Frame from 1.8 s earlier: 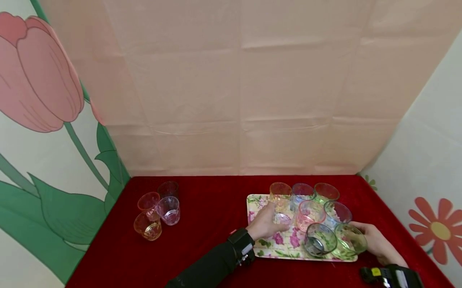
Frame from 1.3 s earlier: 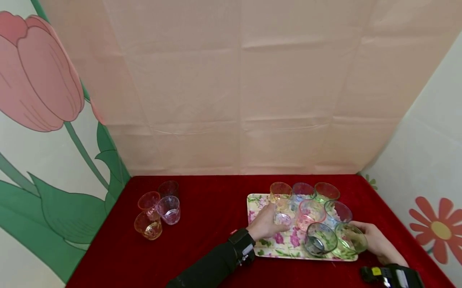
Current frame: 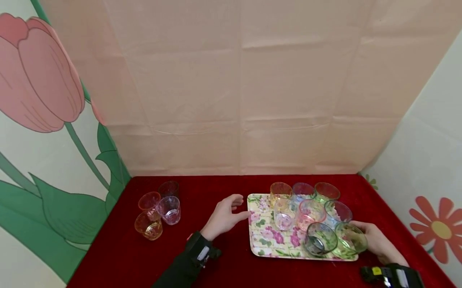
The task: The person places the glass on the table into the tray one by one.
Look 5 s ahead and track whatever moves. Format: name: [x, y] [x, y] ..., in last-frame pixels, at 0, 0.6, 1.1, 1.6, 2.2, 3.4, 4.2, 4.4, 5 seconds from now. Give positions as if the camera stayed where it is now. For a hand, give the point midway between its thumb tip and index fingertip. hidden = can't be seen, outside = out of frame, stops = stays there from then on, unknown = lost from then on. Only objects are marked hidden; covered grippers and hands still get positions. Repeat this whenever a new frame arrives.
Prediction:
amber glass: [149, 226] [149, 226] [149, 226] [149, 226] [150, 228] [144, 208] [171, 194] [182, 193] [215, 199]
left hand: [258, 204] [228, 201] [193, 196] [169, 204] [163, 219] [153, 204] [184, 190] [197, 191] [232, 198]

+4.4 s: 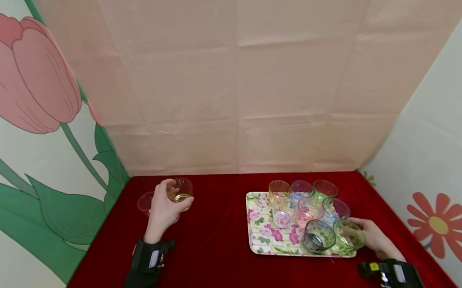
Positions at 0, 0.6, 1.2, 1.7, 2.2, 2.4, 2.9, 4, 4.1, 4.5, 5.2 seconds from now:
amber glass: [180, 192] [213, 198] [250, 210] [274, 224] [284, 232] [286, 233] [288, 235] stops
left hand: [195, 190] [231, 197] [266, 212] [290, 227] [298, 236] [299, 237] [301, 238] [300, 239] [300, 239] [291, 234] [255, 217]

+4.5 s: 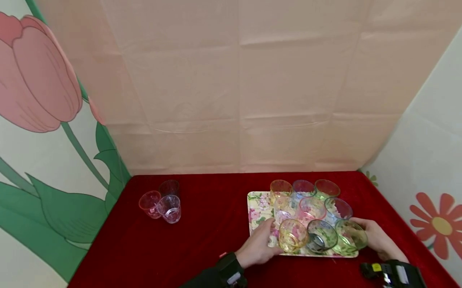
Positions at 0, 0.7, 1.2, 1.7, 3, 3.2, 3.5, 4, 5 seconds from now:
pale lilac clear glass: [170, 209] [170, 209] [170, 209] hidden [180, 204] [186, 200] [195, 200] [215, 196] [244, 193]
left hand: [292, 234] [256, 217] [226, 203] [196, 197] [193, 198] [198, 193] [210, 191] [232, 188] [261, 188]

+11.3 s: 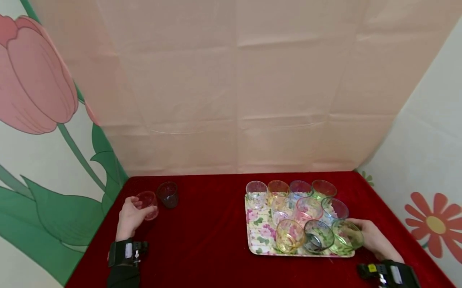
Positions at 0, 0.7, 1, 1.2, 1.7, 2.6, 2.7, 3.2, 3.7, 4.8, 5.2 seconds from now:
pink glass: [147, 206] [146, 195] [153, 192] [160, 191] [195, 192] [247, 208] [250, 209] [259, 214] stops
left hand: [158, 202] [158, 191] [165, 188] [174, 187] [209, 191] [263, 207] [266, 208] [274, 213] [273, 212] [270, 211] [255, 199]
right hand: [352, 225] [353, 234] stops

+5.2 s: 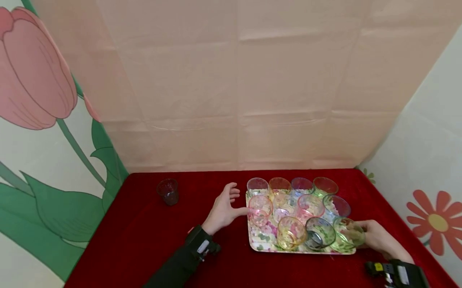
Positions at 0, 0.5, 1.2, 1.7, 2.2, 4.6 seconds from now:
dark smoky glass: [168, 191] [168, 191] [168, 191] [168, 191] [169, 191] [242, 217]
left hand: [256, 196] [229, 185] [186, 173] [177, 175] [177, 184] [261, 217]

